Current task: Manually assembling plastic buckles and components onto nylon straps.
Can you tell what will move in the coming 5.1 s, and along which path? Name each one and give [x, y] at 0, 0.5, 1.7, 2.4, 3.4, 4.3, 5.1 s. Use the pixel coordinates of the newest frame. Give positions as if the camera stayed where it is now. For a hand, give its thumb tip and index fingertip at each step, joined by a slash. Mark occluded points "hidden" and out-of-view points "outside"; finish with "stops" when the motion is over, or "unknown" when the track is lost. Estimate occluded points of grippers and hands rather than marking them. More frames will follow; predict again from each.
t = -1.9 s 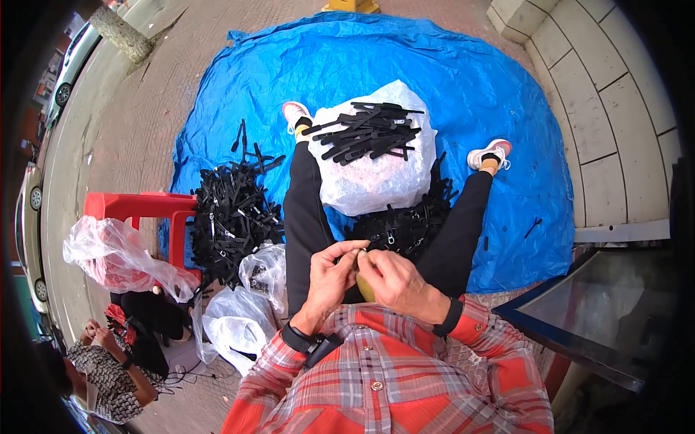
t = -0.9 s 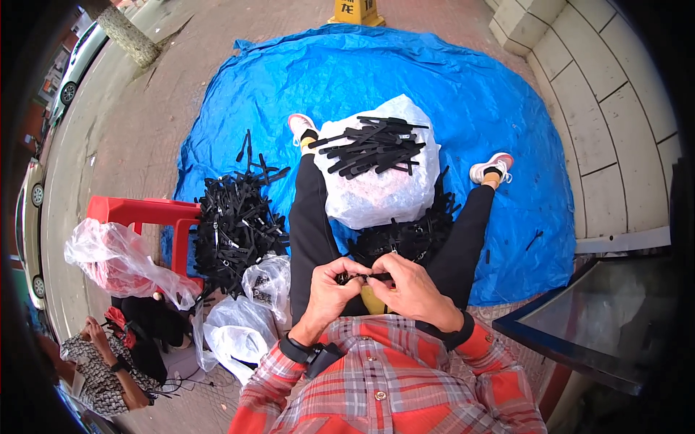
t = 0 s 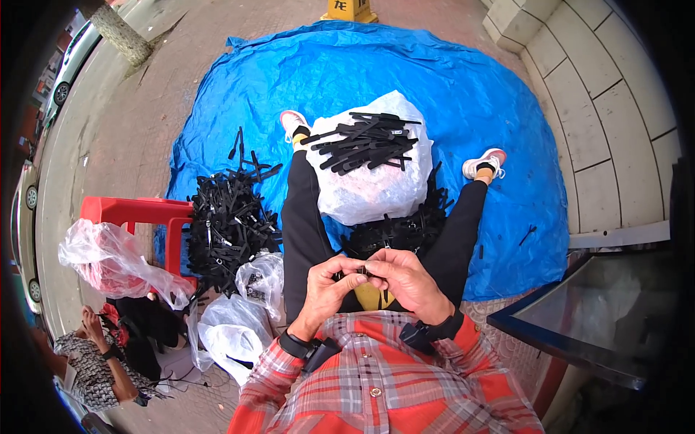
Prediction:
black nylon strap: [375, 278] [374, 294] [409, 235] hidden [388, 239] stops
black nylon strap: hidden hidden hidden hidden hidden [382, 144] [427, 217]
small buckle: [362, 270] [362, 282] [399, 240] hidden [389, 248] stops
left hand: [365, 276]/[364, 265] [371, 291]/[371, 279] [352, 266]/[360, 264] [347, 274]/[355, 277] [350, 287]/[356, 277] [379, 168]/[380, 159] [352, 186]/[357, 185]
right hand: [373, 261]/[367, 267] [373, 276]/[371, 263] [406, 248]/[408, 248] [328, 146]/[324, 138] [384, 127]/[386, 127] [393, 119]/[392, 124] [427, 228]/[424, 236]

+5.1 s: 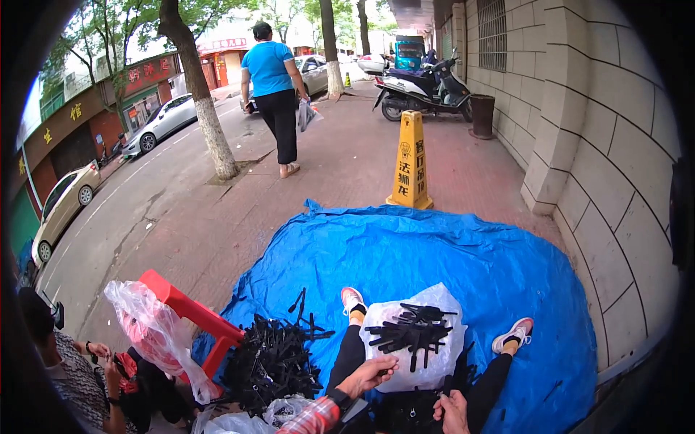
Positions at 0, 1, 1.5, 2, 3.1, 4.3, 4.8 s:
black nylon strap: [446, 387] [400, 418] [391, 421] [387, 426] hidden [385, 406] [391, 414]
left hand: [392, 361]/[396, 361] [379, 413]/[384, 407] [373, 413]/[379, 405] [378, 424]/[383, 416] [376, 419]/[377, 413] [384, 411]/[385, 405] [382, 415]/[387, 412]
right hand: [445, 395]/[442, 401] [406, 425]/[407, 413] [394, 426]/[391, 421] [391, 430]/[388, 426] [376, 418]/[380, 422] [392, 400]/[389, 406] [395, 409]/[392, 415]

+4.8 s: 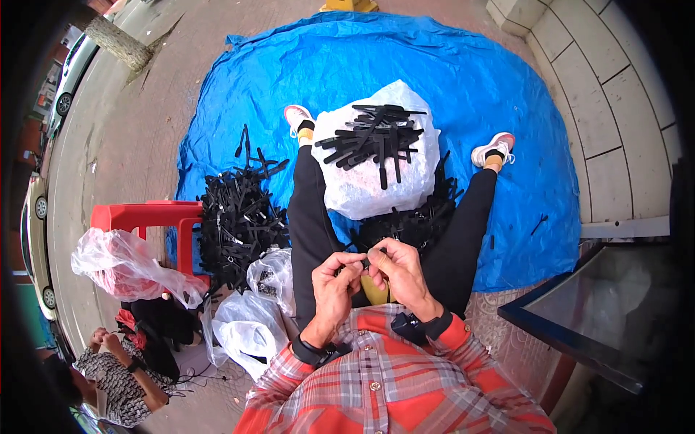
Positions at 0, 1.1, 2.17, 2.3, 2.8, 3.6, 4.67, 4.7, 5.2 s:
black nylon strap: [368, 259] [360, 263] [378, 280] [378, 279] [360, 276] [392, 294] [381, 290] [381, 289] [374, 287]
small buckle: [365, 263] [359, 264] [361, 281] [362, 277] [364, 280] [374, 280] stops
left hand: [357, 262]/[362, 257] [361, 256]/[363, 248] [357, 278]/[362, 269] [358, 276]/[362, 268] [361, 284]/[359, 269] [376, 284]/[373, 275] [378, 293]/[376, 283] stops
right hand: [371, 252]/[369, 260] [370, 275]/[367, 264] [370, 283]/[372, 273] [370, 283]/[372, 272] [371, 280]/[365, 281] [384, 276]/[380, 269] [384, 284]/[378, 269] stops

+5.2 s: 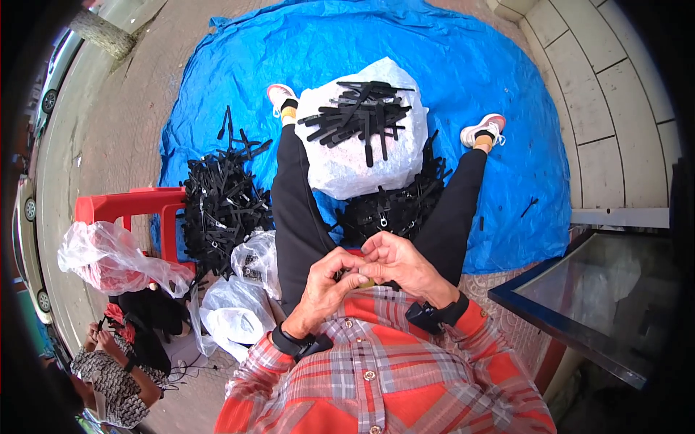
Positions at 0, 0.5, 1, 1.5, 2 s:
black nylon strap: [361, 271] [346, 267] [359, 266] [358, 268] [361, 263]
left hand: [370, 280]/[366, 270] [329, 247]/[349, 262] [350, 260]/[355, 271] [353, 262]/[354, 270] [340, 256]/[342, 261]
right hand: [365, 268]/[364, 255] [365, 263]/[359, 269] [369, 263]/[368, 265] [370, 264]/[368, 263] [377, 265]/[374, 261]

